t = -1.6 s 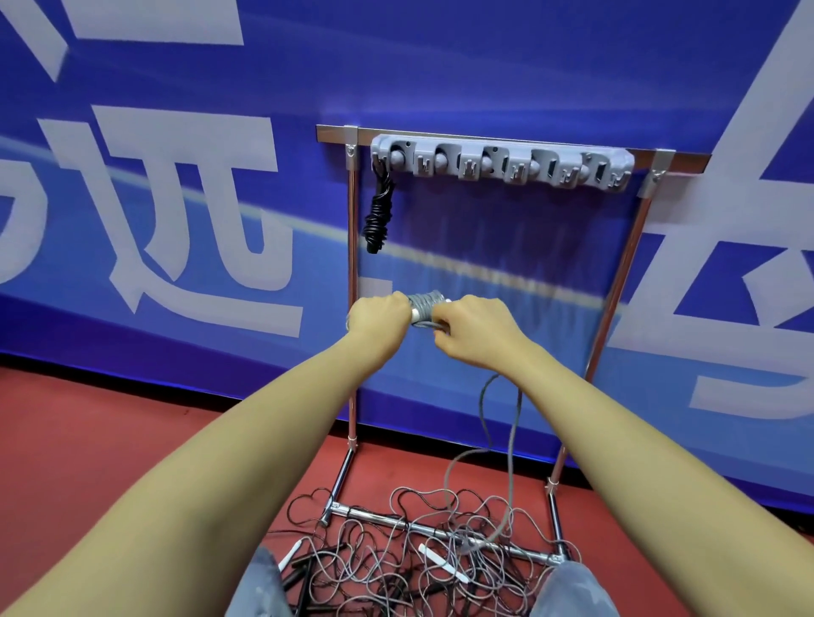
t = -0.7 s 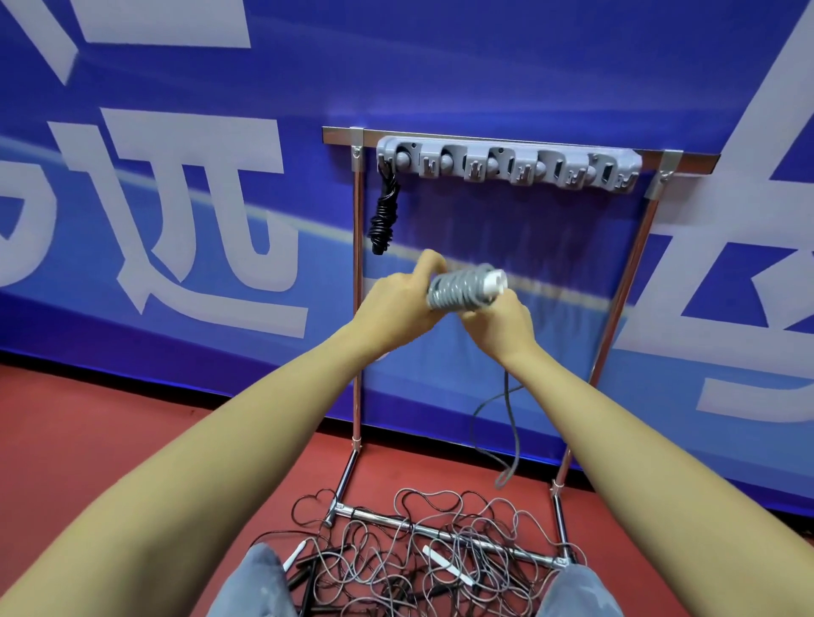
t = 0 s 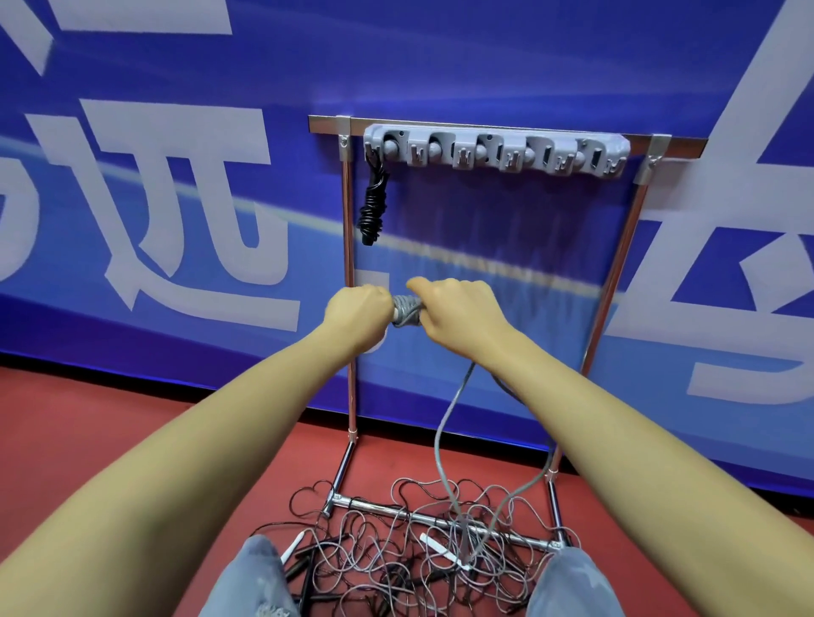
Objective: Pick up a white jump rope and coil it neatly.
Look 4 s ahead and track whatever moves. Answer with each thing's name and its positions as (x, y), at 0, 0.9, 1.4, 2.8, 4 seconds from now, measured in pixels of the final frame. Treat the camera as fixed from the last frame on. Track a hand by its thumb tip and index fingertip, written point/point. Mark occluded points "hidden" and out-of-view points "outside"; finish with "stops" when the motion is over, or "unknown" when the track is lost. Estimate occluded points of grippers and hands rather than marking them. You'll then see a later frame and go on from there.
white-handled jump rope: (407, 310) (429, 306) (417, 271) (426, 267) (411, 353)
left hand: (367, 310)/(369, 305) (408, 284)/(393, 290) (392, 290)/(378, 272) (408, 284)/(388, 271) (394, 319)/(382, 327)
right hand: (429, 298)/(416, 284) (436, 286)/(448, 307) (427, 314)/(445, 323) (434, 311)/(453, 326) (426, 297)/(450, 319)

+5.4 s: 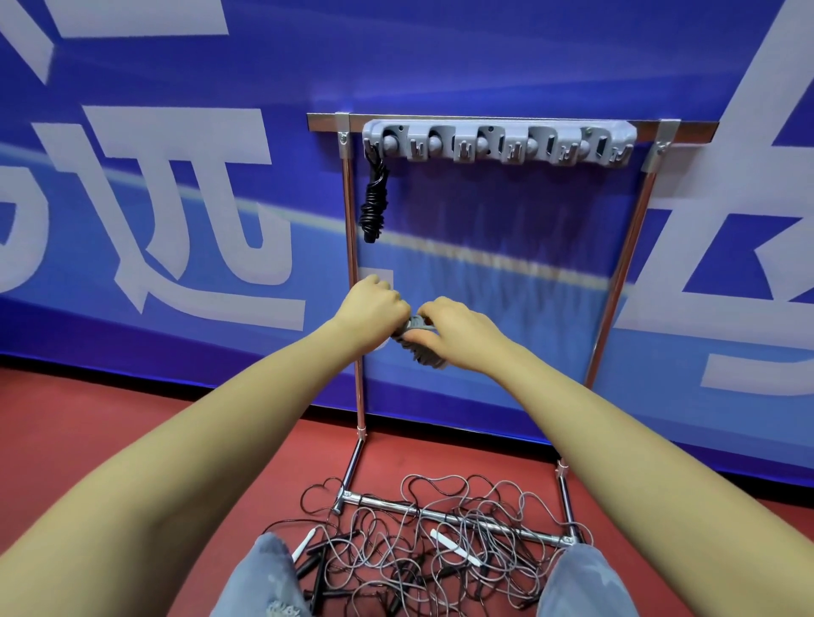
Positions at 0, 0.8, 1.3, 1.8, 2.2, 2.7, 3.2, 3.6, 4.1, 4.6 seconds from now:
white-handled jump rope: (417, 337) (431, 296) (406, 299) (427, 299) (426, 294) (430, 295) (432, 297) (420, 302) (408, 313) (403, 344)
left hand: (351, 345)/(369, 337) (430, 325)/(418, 271) (392, 320)/(392, 302) (433, 318)/(417, 282) (419, 314)/(409, 284) (424, 313)/(413, 288) (421, 313)/(429, 278) (409, 300)/(407, 288) (388, 349)/(404, 323) (398, 338)/(411, 326)
right hand: (404, 330)/(428, 328) (436, 295)/(430, 313) (447, 304)/(435, 305) (451, 294)/(445, 289) (442, 301)/(440, 290) (446, 294)/(441, 299) (444, 297)/(451, 313) (442, 292)/(441, 298) (453, 307)/(457, 301) (450, 339)/(443, 339)

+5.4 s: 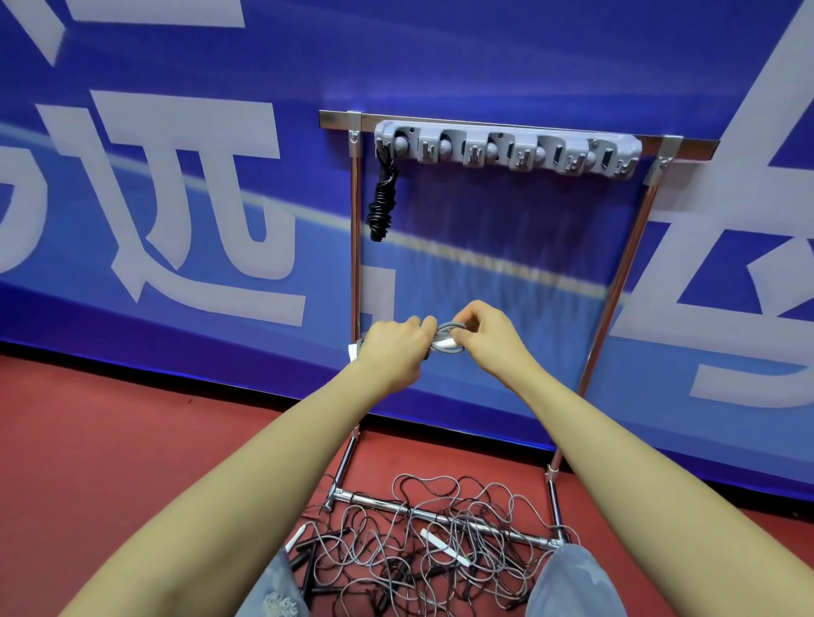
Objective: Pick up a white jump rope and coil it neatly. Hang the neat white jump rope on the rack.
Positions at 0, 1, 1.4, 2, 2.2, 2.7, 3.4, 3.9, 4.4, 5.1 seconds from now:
white-handled jump rope: (415, 342) (427, 328) (432, 324) (415, 324) (410, 328) (437, 306) (438, 305) (433, 277) (410, 229) (424, 213)
left hand: (414, 343)/(422, 328) (432, 315)/(426, 318) (452, 310)/(432, 324) (450, 314)/(416, 318) (451, 323)/(409, 328) (436, 323)/(426, 305) (425, 315)/(421, 289) (437, 206)/(437, 218) (421, 153)/(424, 160) (399, 204)/(406, 199)
right hand: (457, 331)/(455, 330) (457, 321)/(446, 311) (460, 296)/(456, 302) (458, 296)/(451, 298) (457, 311)/(450, 313) (467, 277)/(462, 278) (472, 245)/(465, 257) (439, 187)/(435, 193) (430, 144)/(432, 141) (438, 208)/(432, 202)

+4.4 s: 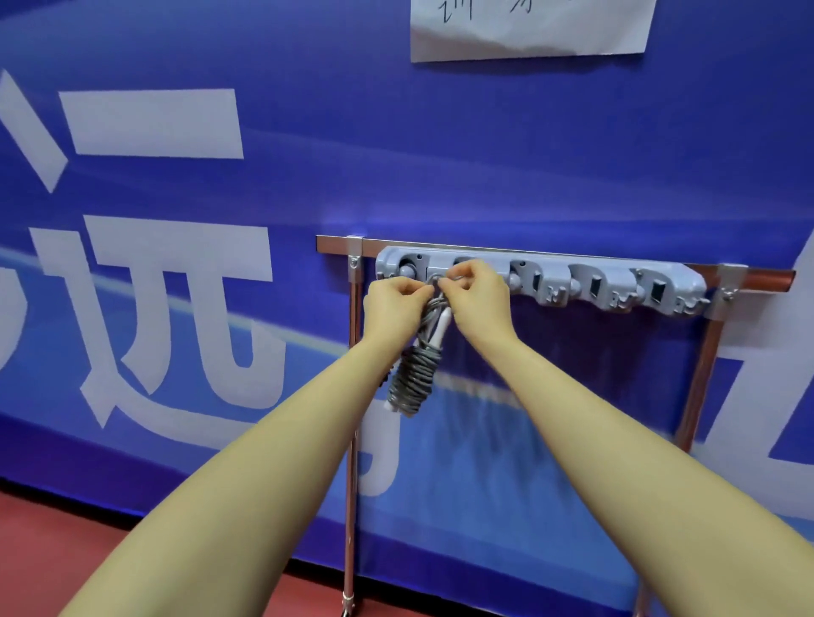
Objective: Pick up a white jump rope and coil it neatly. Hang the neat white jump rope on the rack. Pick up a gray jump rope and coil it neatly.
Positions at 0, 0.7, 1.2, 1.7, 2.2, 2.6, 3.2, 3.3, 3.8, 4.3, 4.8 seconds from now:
white-handled jump rope: (418, 363) (433, 344) stops
gray jump rope with black handles: hidden hidden outside outside outside outside outside outside (480, 575) (478, 591) (470, 565)
left hand: (431, 290)/(435, 298) (404, 347)/(413, 338) (389, 551)/(396, 557) outside outside outside (430, 535)/(425, 554) (438, 513)/(434, 534) (484, 566)/(478, 552) (488, 424)/(486, 464) (474, 556)/(473, 527)
right hand: (442, 281)/(445, 277) (453, 349)/(446, 341) (431, 544)/(419, 538) outside outside outside (428, 616)/(421, 595) (431, 594)/(431, 592) (494, 450)/(479, 484) (461, 581)/(459, 572) (496, 438)/(483, 470)

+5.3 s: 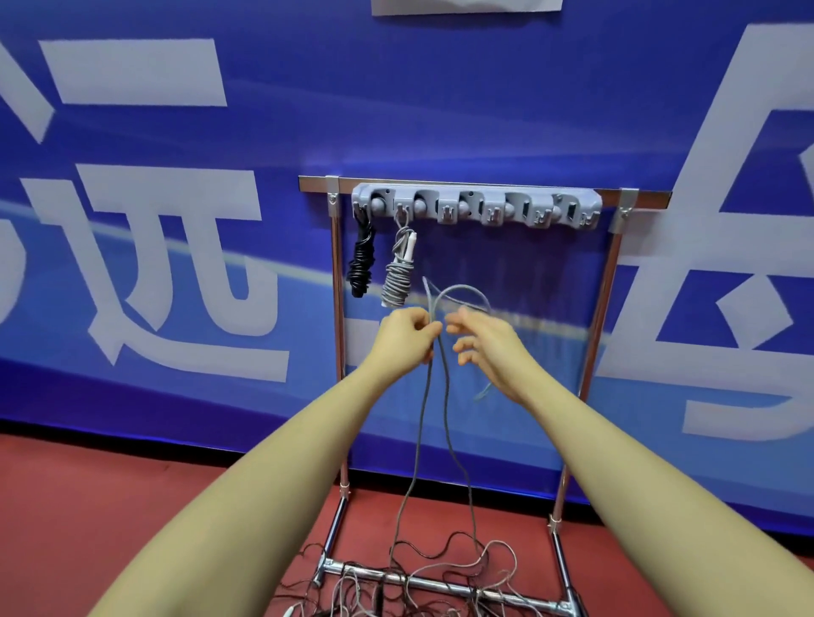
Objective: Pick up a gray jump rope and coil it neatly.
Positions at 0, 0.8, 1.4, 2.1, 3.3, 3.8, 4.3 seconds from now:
gray jump rope with black handles: (436, 382) (450, 388) (448, 386) (465, 407) (438, 410) (442, 382) (429, 392)
left hand: (435, 326)/(426, 340) (453, 356)/(449, 371) (459, 276)/(463, 300) (467, 308)/(463, 326) (454, 261)/(453, 293) (451, 363)/(451, 365) (427, 315)/(432, 324)
right hand: (456, 312)/(443, 325) (468, 285)/(454, 300) (457, 338)/(449, 357) (458, 382)/(451, 377) (426, 369)/(428, 384) (464, 290)/(454, 301) (433, 369)/(428, 380)

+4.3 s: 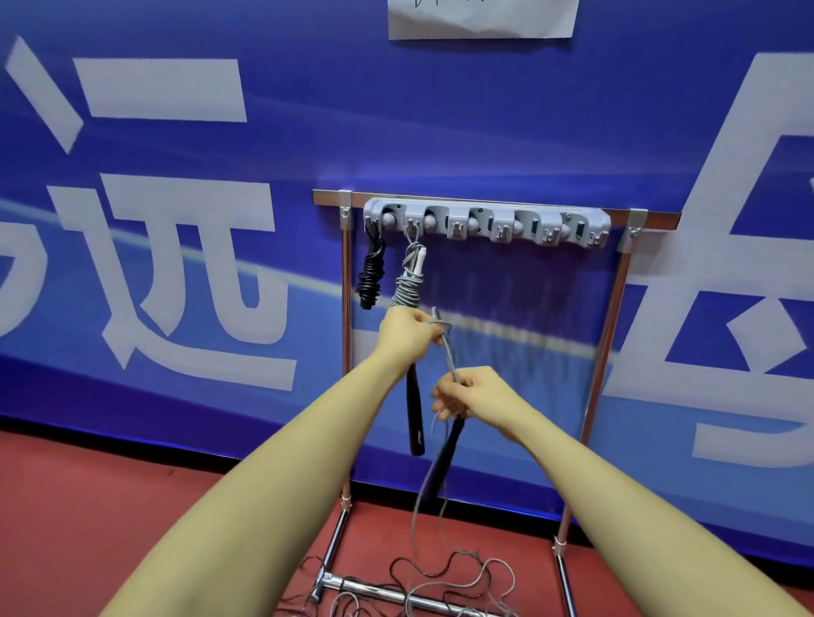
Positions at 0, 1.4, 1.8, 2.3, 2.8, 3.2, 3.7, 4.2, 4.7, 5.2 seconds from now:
gray jump rope with black handles: (435, 407) (429, 396) (428, 392) (436, 377) (433, 358) (425, 370) (424, 345) (440, 353) (457, 371) (450, 376)
left hand: (435, 329)/(440, 339) (436, 356)/(442, 359) (430, 351)/(430, 357) (423, 361)/(430, 361) (438, 338)/(430, 349) (438, 314)/(422, 338) (413, 297)/(407, 314) (412, 309)/(379, 304) (446, 369)/(428, 353) (428, 371)/(419, 361)
right hand: (439, 383)/(434, 395) (455, 336)/(436, 377) (440, 311)/(445, 342) (432, 335)/(441, 349) (450, 307)/(451, 340) (443, 322)/(445, 373) (455, 325)/(443, 373) (496, 324)/(487, 353) (475, 334)/(482, 365) (461, 346)/(478, 376)

